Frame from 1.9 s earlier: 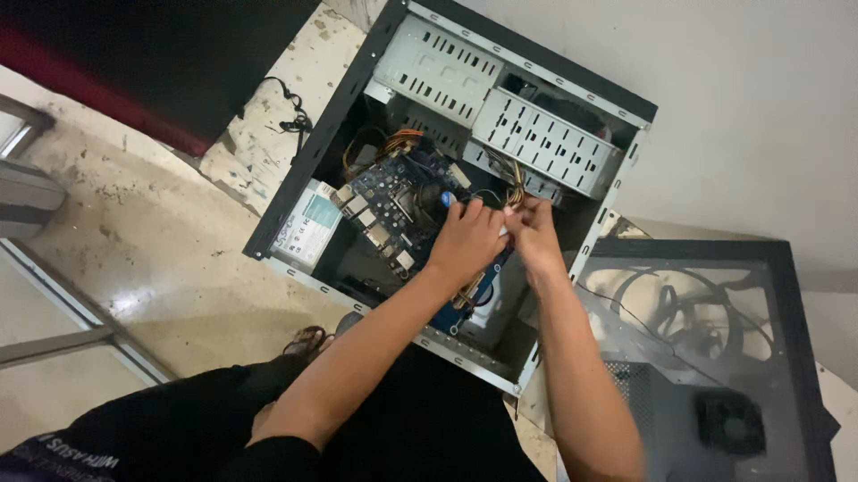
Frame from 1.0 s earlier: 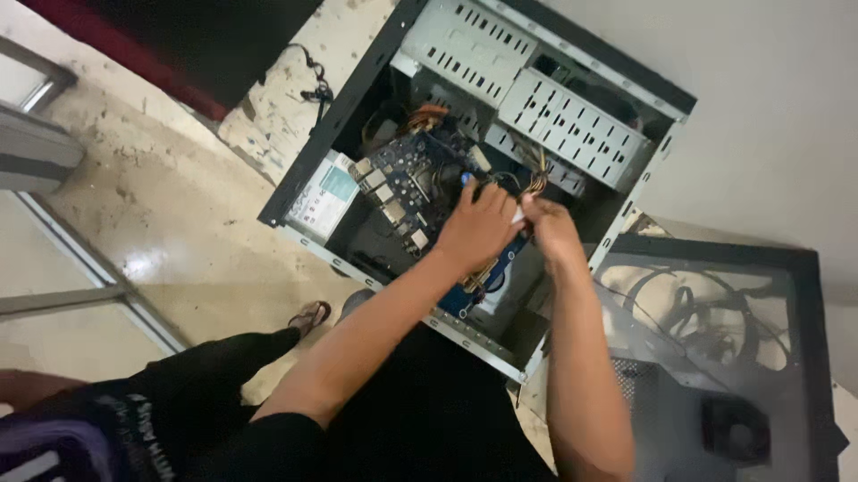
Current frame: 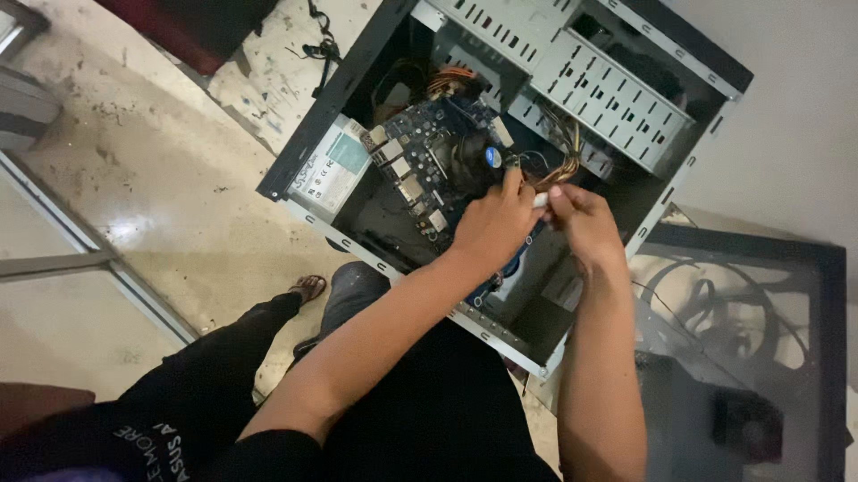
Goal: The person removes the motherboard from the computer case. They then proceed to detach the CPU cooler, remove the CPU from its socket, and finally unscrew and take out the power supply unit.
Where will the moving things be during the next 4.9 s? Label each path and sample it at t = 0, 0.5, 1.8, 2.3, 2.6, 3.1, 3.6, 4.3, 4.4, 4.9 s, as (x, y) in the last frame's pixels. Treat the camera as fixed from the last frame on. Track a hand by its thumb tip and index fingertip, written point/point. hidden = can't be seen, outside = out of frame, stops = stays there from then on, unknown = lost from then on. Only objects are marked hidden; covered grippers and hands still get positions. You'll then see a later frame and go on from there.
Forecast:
white power connector with coloured wires: (542, 199) (539, 199) (543, 206) (540, 198) (543, 199) (537, 197) (557, 187) (545, 194) stops
left hand: (539, 211)/(521, 201) (544, 209)/(540, 224) (540, 213)/(538, 214) (537, 207)/(534, 213) (546, 207)/(540, 228) (539, 205)/(524, 209) (546, 205)/(533, 192) (543, 207)/(528, 190) (541, 209)/(530, 190) (545, 206)/(535, 190)

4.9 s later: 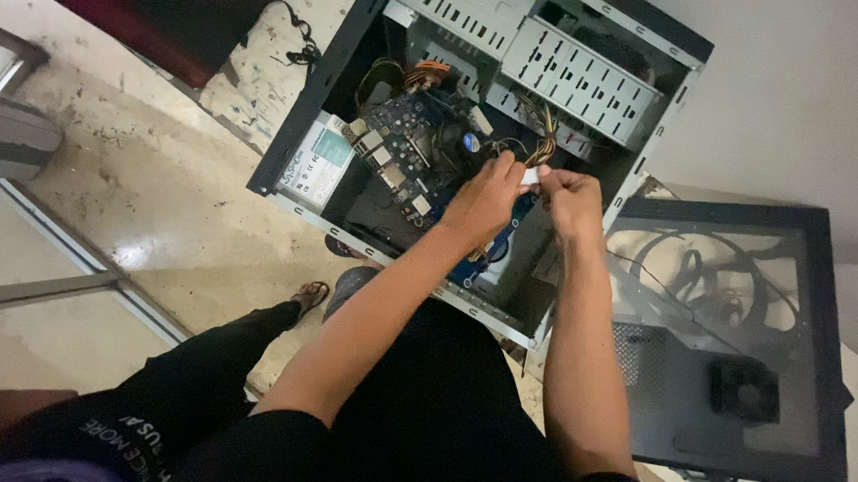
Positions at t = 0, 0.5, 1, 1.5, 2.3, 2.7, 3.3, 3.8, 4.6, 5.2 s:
left hand: (529, 186)/(519, 173) (528, 192)/(517, 179) (520, 186)/(516, 176) (538, 189)/(524, 182) (531, 188)/(523, 182) (533, 192)/(521, 181) (541, 192)/(539, 180) (534, 194)/(522, 188) (529, 194)/(522, 176) (535, 189)/(536, 204)

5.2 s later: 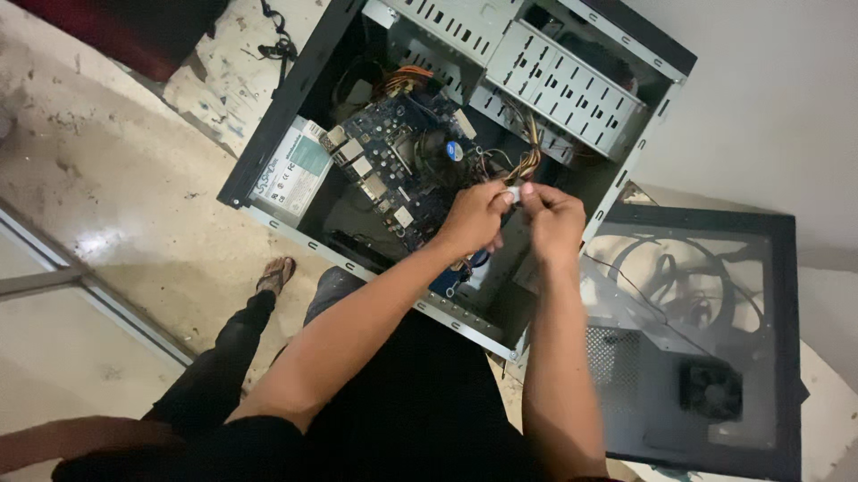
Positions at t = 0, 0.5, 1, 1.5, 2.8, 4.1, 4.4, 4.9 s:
white power connector with coloured wires: (513, 194) (515, 194) (509, 187) (516, 193) (531, 169) (513, 193) (513, 191) (517, 183)
left hand: (513, 197)/(514, 211) (509, 198)/(517, 207) (499, 189)/(506, 198) (500, 196)/(511, 207) (519, 188)/(519, 164) (509, 205)/(512, 196) (488, 213)/(499, 209) (507, 207)/(508, 195)
right hand: (527, 186)/(522, 189) (525, 193)/(527, 192) (511, 196)/(518, 198) (526, 196)/(517, 184) (527, 179)/(519, 183) (519, 198)/(525, 190) (522, 210)/(517, 190) (534, 188)/(526, 189)

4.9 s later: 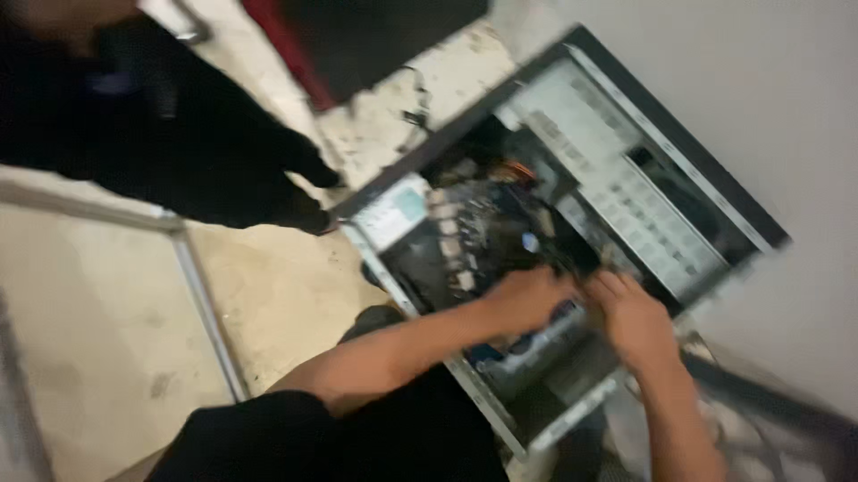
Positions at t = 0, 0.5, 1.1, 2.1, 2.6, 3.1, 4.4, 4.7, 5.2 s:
left hand: (563, 306)/(567, 295) (562, 300)/(558, 298) (575, 294)/(567, 290) (568, 296)/(571, 294) (576, 291)/(576, 284) (582, 281)/(577, 290) (571, 303)/(579, 288) (563, 285)/(568, 276) (564, 280)/(563, 290)
right hand: (593, 298)/(585, 296) (580, 299)/(584, 298) (588, 296)/(589, 296) (592, 293)/(591, 282) (596, 280)/(588, 280) (595, 284)/(585, 282) (590, 285)/(586, 282) (585, 291)/(584, 274) (592, 272)/(588, 293)

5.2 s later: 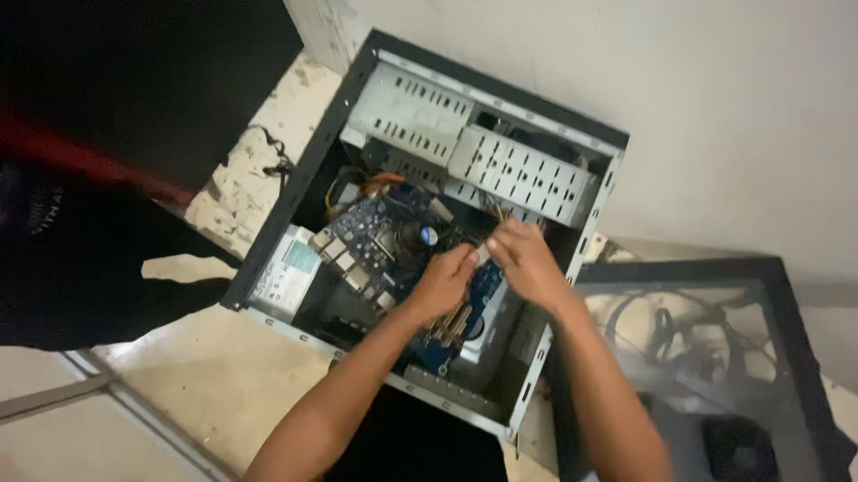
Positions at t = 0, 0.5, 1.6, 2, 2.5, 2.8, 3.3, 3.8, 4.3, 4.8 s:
left hand: (476, 259)/(481, 267) (471, 251)/(478, 257) (481, 259)/(483, 262) (482, 261)/(474, 288) (480, 274)/(473, 284) (483, 270)/(474, 286) (481, 255)/(488, 272) (485, 272)/(491, 280) (484, 263)/(491, 260) (479, 255)/(485, 262)
right hand: (488, 243)/(497, 261) (487, 239)/(483, 242) (485, 243)/(485, 252) (482, 250)/(484, 257) (483, 262)/(475, 260) (478, 259)/(473, 262) (486, 249)/(485, 261) (481, 242)/(480, 236) (523, 230)/(520, 221) (484, 247)/(494, 259)

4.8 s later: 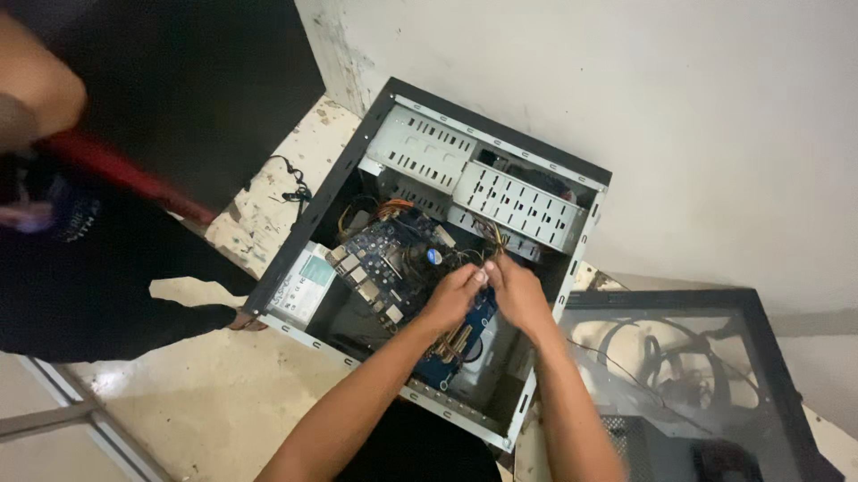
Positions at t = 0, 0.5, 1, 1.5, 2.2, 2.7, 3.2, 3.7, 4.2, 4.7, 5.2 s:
white power connector with coloured wires: (484, 272) (480, 281) (483, 275) (487, 276) (489, 284) (488, 286) (490, 294) (495, 288) stops
left hand: (481, 276)/(486, 283) (496, 291)/(482, 290) (490, 289)/(484, 284) (488, 283)/(487, 273) (489, 292)/(488, 281) (488, 304)/(478, 297) (493, 312)/(480, 292) (495, 302)/(484, 300) (495, 294)/(499, 293) (496, 299)/(490, 292) (493, 289)/(485, 302)
right hand: (487, 265)/(495, 278) (481, 265)/(488, 283) (482, 266)/(495, 284) (504, 255)/(494, 261) (495, 289)/(499, 277) (499, 300)/(492, 288) (503, 309)/(494, 297) (512, 296)/(503, 287) (512, 294)/(506, 296) (501, 288)/(499, 290) (495, 291)/(491, 289)

